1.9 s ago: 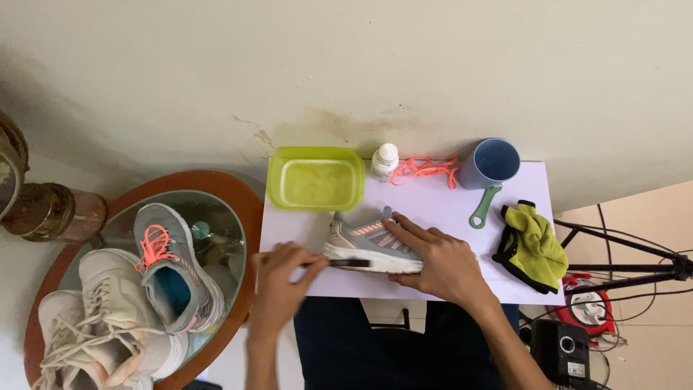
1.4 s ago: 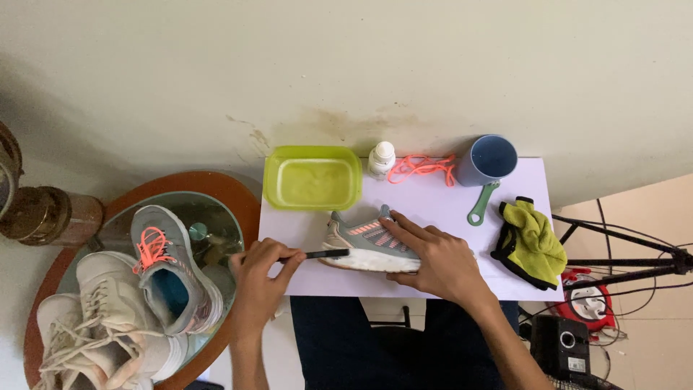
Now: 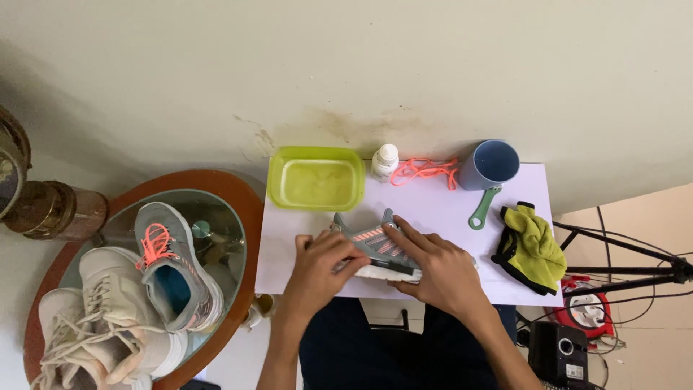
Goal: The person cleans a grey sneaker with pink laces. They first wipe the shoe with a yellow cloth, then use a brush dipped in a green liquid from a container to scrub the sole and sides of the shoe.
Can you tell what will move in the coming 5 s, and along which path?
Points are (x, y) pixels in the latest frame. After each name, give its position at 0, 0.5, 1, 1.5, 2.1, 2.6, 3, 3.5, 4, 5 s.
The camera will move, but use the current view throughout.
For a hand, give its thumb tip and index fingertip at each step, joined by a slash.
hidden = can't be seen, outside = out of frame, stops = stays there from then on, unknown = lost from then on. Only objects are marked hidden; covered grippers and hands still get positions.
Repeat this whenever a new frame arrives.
black toothbrush: (375, 261) (356, 260) (336, 257) (307, 251) (304, 254) (315, 257) (374, 267) (370, 275) (327, 270) (315, 265)
left hand: (370, 260)/(361, 260) (351, 261)/(344, 262) (332, 255)/(326, 258) (300, 253)/(294, 257) (298, 255)/(292, 260) (313, 256)/(308, 259) (367, 266)/(356, 268) (362, 277)/(356, 271) (322, 276)/(314, 275) (308, 271)/(305, 269)

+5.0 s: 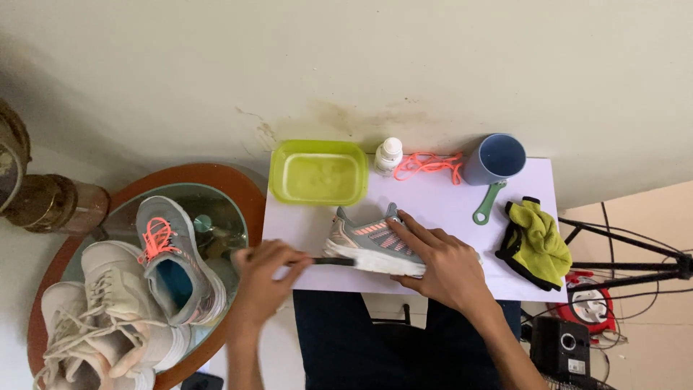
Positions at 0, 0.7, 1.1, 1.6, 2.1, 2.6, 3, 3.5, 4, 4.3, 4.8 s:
grey sneaker without laces: (391, 246) (391, 245) (390, 245) (390, 247) (392, 244) (389, 243) (373, 242) (363, 241) stops
black toothbrush: (317, 260) (302, 254) (323, 255) (350, 261) (396, 266) (375, 263) (329, 257) (331, 261) (352, 264) (358, 265) (334, 268)
left hand: (310, 266)/(307, 264) (295, 255)/(290, 258) (318, 255)/(313, 256) (345, 259)/(338, 260) (391, 266)/(382, 265) (369, 264)/(359, 266) (323, 264)/(316, 262) (326, 266)/(321, 264) (346, 269)/(337, 269) (354, 270)/(346, 266) (329, 271)/(325, 271)
right hand: (393, 277)/(390, 220) (391, 277)/(390, 220) (396, 278)/(389, 223) (396, 278)/(387, 223) (417, 281)/(395, 221) (418, 277)/(397, 232) (393, 274)/(377, 232) (394, 277)/(380, 230) (393, 275)/(379, 231) (393, 275)/(377, 231) (384, 275)/(366, 230)

